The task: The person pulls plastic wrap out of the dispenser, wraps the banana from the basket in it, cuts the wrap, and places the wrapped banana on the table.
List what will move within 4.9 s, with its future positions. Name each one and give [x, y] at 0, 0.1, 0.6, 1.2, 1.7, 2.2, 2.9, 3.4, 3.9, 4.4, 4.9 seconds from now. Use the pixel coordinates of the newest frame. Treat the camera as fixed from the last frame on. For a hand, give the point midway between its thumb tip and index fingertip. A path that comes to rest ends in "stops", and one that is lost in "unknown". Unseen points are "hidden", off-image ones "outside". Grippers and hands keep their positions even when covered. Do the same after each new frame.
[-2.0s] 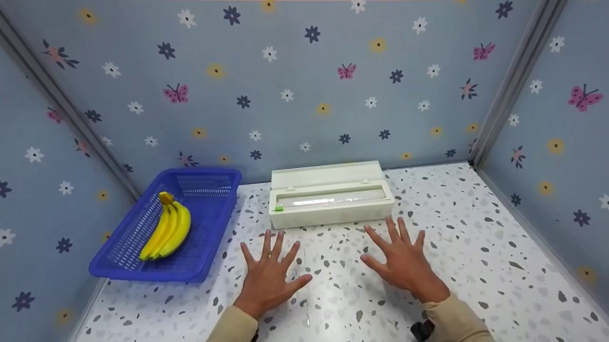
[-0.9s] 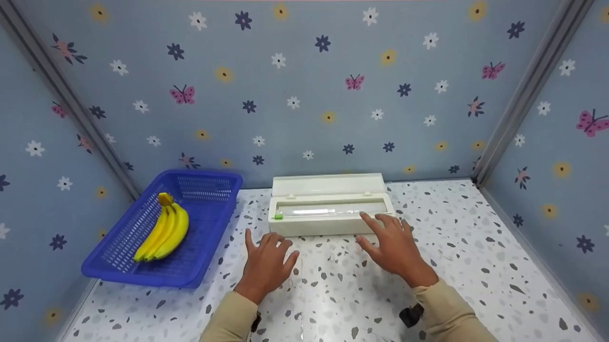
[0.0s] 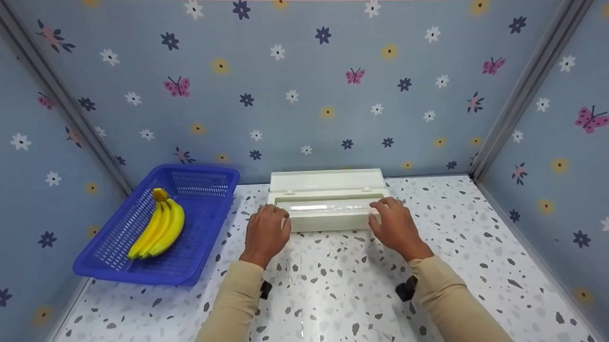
left hand: [280, 213] [280, 212] [274, 204] [280, 205] [290, 203] [298, 202] [291, 199] [289, 200] [289, 200] [295, 209] [286, 205]
right hand: [363, 206] [365, 205] [362, 202] [363, 201] [363, 198] [364, 194] [365, 191] [359, 199] [362, 207] [367, 200] [367, 198]

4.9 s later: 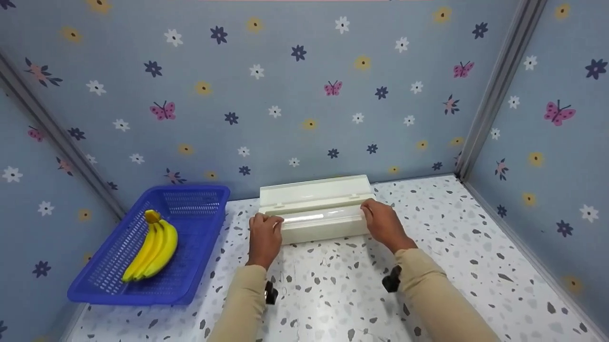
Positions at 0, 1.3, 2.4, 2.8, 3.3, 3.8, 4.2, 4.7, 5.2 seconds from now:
left hand: [276, 217] [272, 214] [265, 217] [270, 225] [270, 225] [269, 224] [269, 223] [266, 226] [265, 228]

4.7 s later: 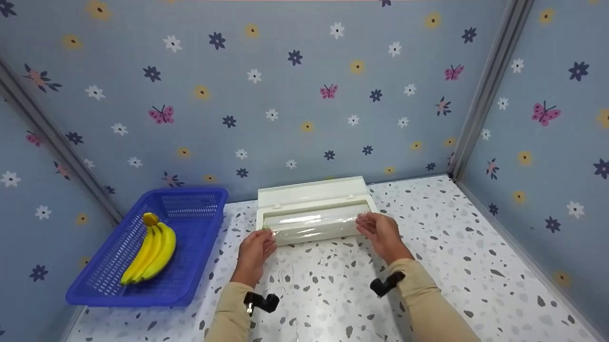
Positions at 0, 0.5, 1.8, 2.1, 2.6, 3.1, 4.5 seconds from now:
clear plastic wrap: [316, 227] [315, 228] [317, 216] [317, 212] [316, 209] stops
left hand: [265, 227] [264, 229] [260, 212] [260, 210] [257, 205] stops
right hand: [356, 209] [359, 209] [361, 196] [360, 194] [361, 190] [362, 186] [369, 181]

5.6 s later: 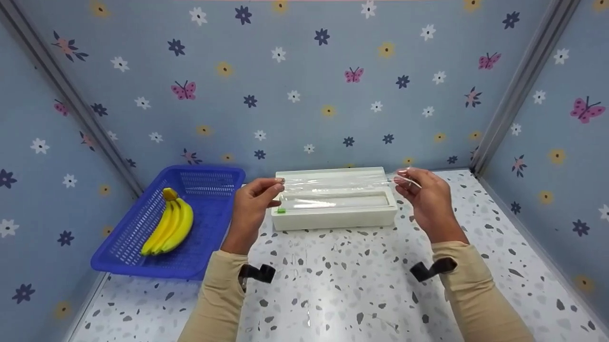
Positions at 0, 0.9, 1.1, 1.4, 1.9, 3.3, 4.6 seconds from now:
left hand: [276, 180] [276, 176] [275, 175] [275, 171] [274, 170] [272, 168] [267, 177]
right hand: [399, 166] [404, 160] [405, 158] [406, 155] [409, 152] [419, 150] [430, 159]

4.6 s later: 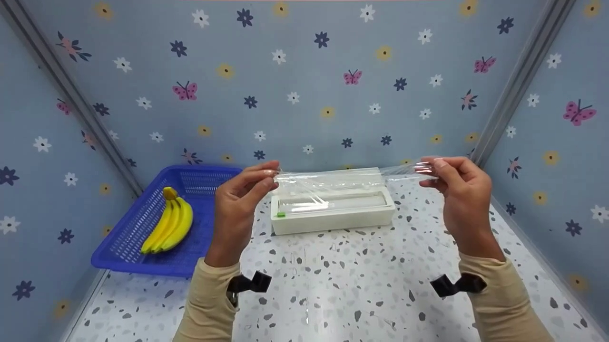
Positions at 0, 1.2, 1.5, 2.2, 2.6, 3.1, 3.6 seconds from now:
clear plastic wrap: [343, 182] [344, 180] [345, 181] [351, 192] [355, 199] [362, 214] [364, 239]
left hand: [268, 175] [263, 172] [263, 175] [262, 194] [266, 211] [270, 230] [278, 258]
right hand: [427, 158] [438, 153] [444, 154] [456, 164] [464, 174] [474, 187] [482, 217]

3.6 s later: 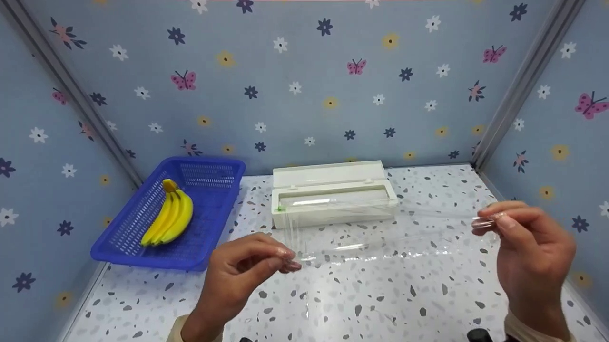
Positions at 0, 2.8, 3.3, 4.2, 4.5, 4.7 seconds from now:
clear plastic wrap: [366, 236] [348, 283] [347, 283] [344, 275] stops
left hand: [277, 255] [278, 329] [278, 226] [281, 206] stops
right hand: [490, 215] [387, 249] [381, 207] [374, 202] stops

